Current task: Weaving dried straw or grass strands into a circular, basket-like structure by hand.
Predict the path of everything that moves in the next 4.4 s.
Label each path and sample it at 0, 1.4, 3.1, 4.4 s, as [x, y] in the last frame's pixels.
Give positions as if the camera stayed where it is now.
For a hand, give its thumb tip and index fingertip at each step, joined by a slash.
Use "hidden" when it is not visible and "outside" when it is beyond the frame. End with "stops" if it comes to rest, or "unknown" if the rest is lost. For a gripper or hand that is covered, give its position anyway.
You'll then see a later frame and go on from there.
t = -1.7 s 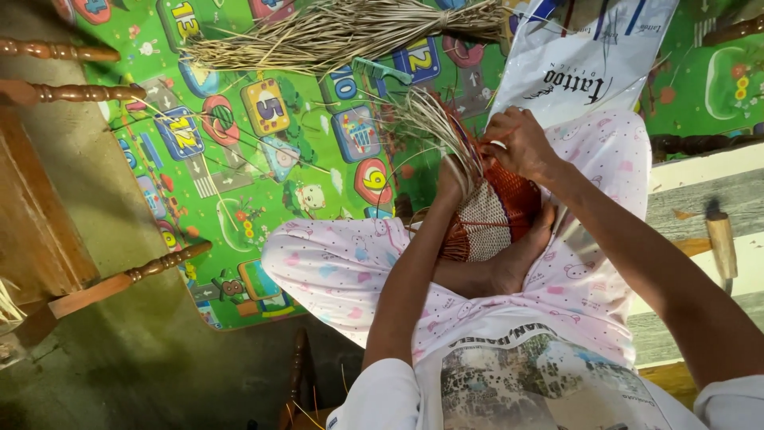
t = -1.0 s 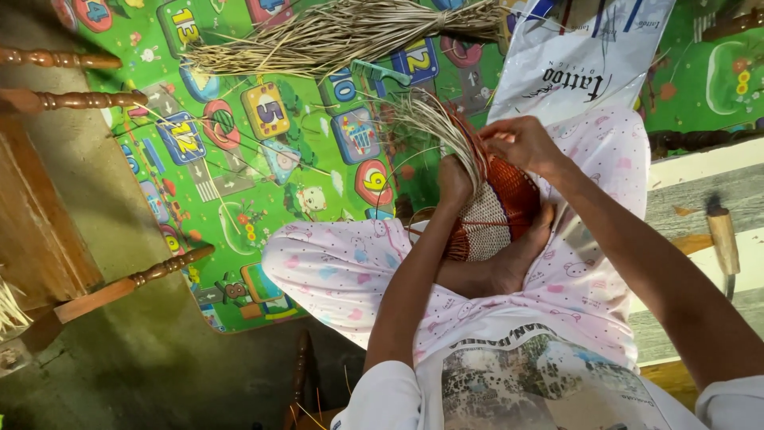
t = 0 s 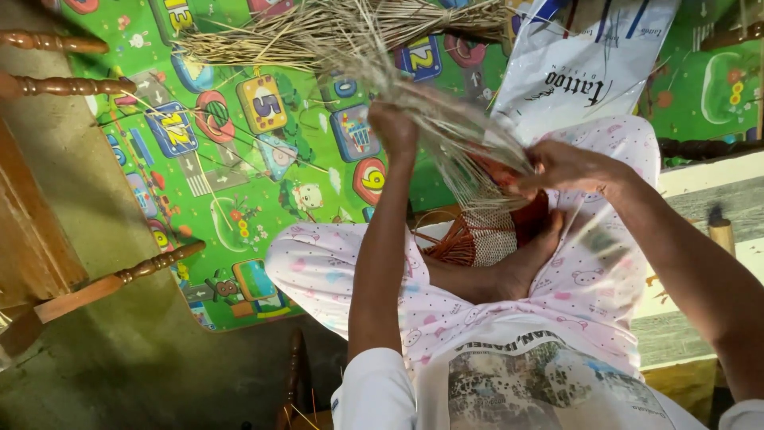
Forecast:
red and cream woven straw basket: [492, 215] [512, 201] [495, 219] [503, 219]
left hand: [407, 104]/[406, 108] [544, 215]/[545, 164] [497, 143]/[496, 141] [504, 152]/[503, 149]

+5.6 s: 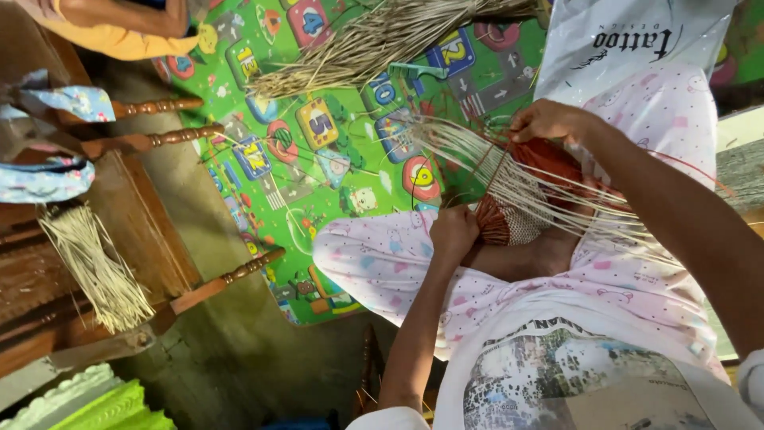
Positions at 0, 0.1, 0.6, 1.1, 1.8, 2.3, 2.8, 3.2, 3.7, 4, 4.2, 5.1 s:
red and cream woven straw basket: [523, 193] [523, 197] [530, 191] [525, 197] [504, 201] [503, 205] [504, 210] stops
left hand: [471, 215]/[468, 221] [469, 216]/[468, 224] [470, 223]/[466, 226] [334, 273]/[335, 272] [475, 211]/[473, 201] [476, 202]/[479, 197] [478, 196]/[478, 189] [481, 197]/[481, 192] [474, 190]/[476, 192] [485, 194]/[474, 195] [485, 190]/[474, 189] [485, 187]/[477, 190]
right hand: [512, 142]/[512, 138] [514, 141]/[511, 137] [498, 234]/[480, 230] [486, 231]/[475, 229] [501, 215]/[504, 205] [491, 207]/[495, 206] [464, 211]/[473, 198] [491, 193]/[510, 196] [462, 204]/[475, 193] [487, 192]/[504, 179] [465, 181]/[486, 171] [475, 198]/[486, 193]

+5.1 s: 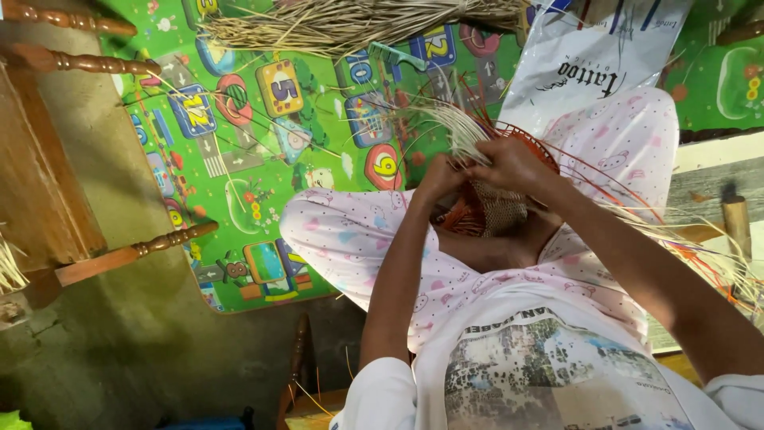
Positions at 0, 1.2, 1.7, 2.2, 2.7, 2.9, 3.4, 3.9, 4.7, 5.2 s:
left hand: [476, 173]/[466, 176] [475, 171]/[463, 180] [483, 172]/[469, 177] [479, 173]/[473, 174] [482, 169]/[470, 179] [486, 166]/[466, 176] [479, 168]/[468, 175] [484, 170]/[479, 168] stops
right hand: [474, 177]/[485, 174] [490, 182]/[501, 176] [489, 177]/[501, 174] [478, 166]/[488, 153] [499, 176]/[509, 172] [487, 163]/[495, 169] [477, 170]/[487, 168] [481, 161]/[495, 144] [486, 164]/[490, 155] [498, 172]/[511, 165]

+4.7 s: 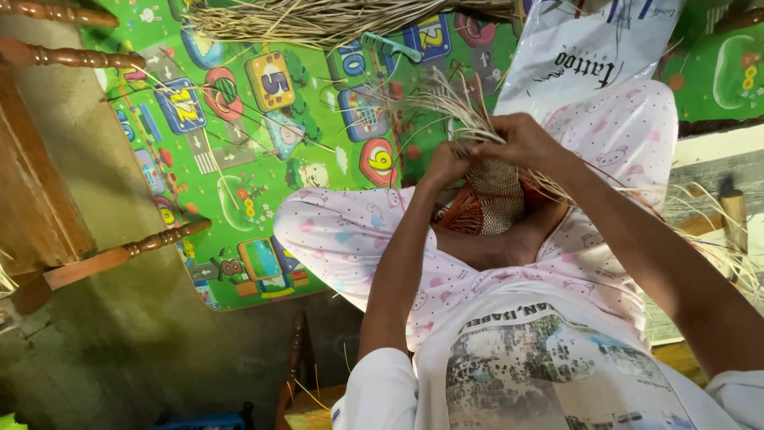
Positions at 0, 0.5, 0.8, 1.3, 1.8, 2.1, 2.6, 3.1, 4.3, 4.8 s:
left hand: [478, 158]/[473, 164] [484, 160]/[474, 163] [485, 154]/[473, 160] [488, 160]/[476, 165] [483, 154]/[474, 159] [486, 152]/[479, 158] [491, 150]/[477, 162] [483, 152]/[472, 160] [496, 149]/[472, 162] [482, 154]/[479, 155]
right hand: [482, 159]/[485, 150] [493, 167]/[506, 159] [477, 145]/[481, 128] [481, 157]/[500, 158] [484, 162]/[486, 146] [486, 139]/[490, 126] [498, 156]/[495, 139] [485, 162]/[481, 144] [498, 149]/[506, 143] [481, 161]/[485, 149]

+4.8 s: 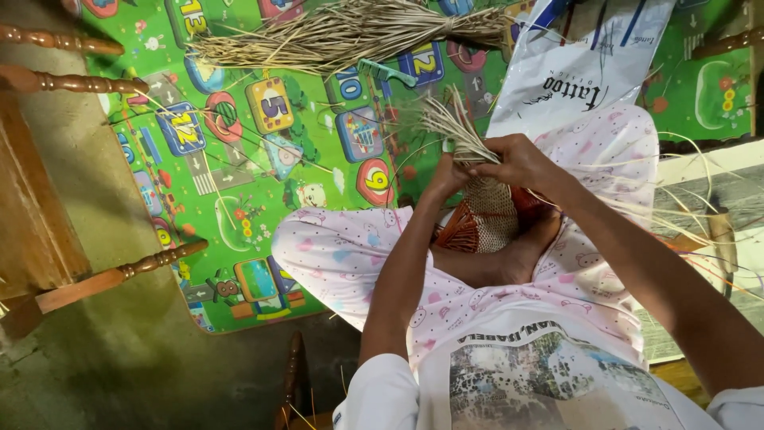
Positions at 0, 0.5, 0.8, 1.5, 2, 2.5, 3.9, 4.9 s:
left hand: [475, 169]/[473, 170] [489, 171]/[481, 173] [485, 158]/[479, 170] [492, 163]/[477, 172] [484, 164]/[481, 162] [500, 163]/[486, 167] [489, 160]/[485, 163] [487, 160]/[485, 166]
right hand: [475, 176]/[479, 164] [497, 171]/[507, 165] [480, 163]/[483, 155] [480, 158]/[498, 162] [490, 153]/[496, 139] [491, 145]/[503, 135] [498, 156]/[502, 150] [495, 155]/[499, 146]

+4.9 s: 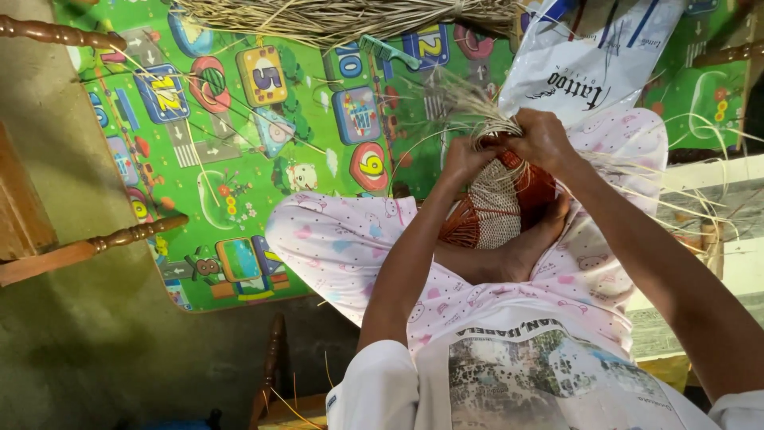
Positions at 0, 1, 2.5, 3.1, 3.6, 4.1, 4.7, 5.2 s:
red and cream woven straw basket: [501, 197] [499, 201] [502, 198] [502, 199] [503, 200] [501, 193] [512, 188] [520, 191]
left hand: [496, 150]/[492, 156] [500, 148]/[491, 156] [499, 142]/[490, 157] [497, 142]/[490, 143] [501, 145]/[491, 142] [479, 132]/[487, 108] [446, 75]/[447, 57] [383, 40]/[385, 32]
right hand: [504, 145]/[509, 136] [511, 157]/[518, 158] [509, 139]/[511, 133] [513, 146]/[518, 140] [521, 138]/[519, 132] [518, 141]/[529, 134] [576, 147]/[589, 143] [591, 154]/[612, 158]

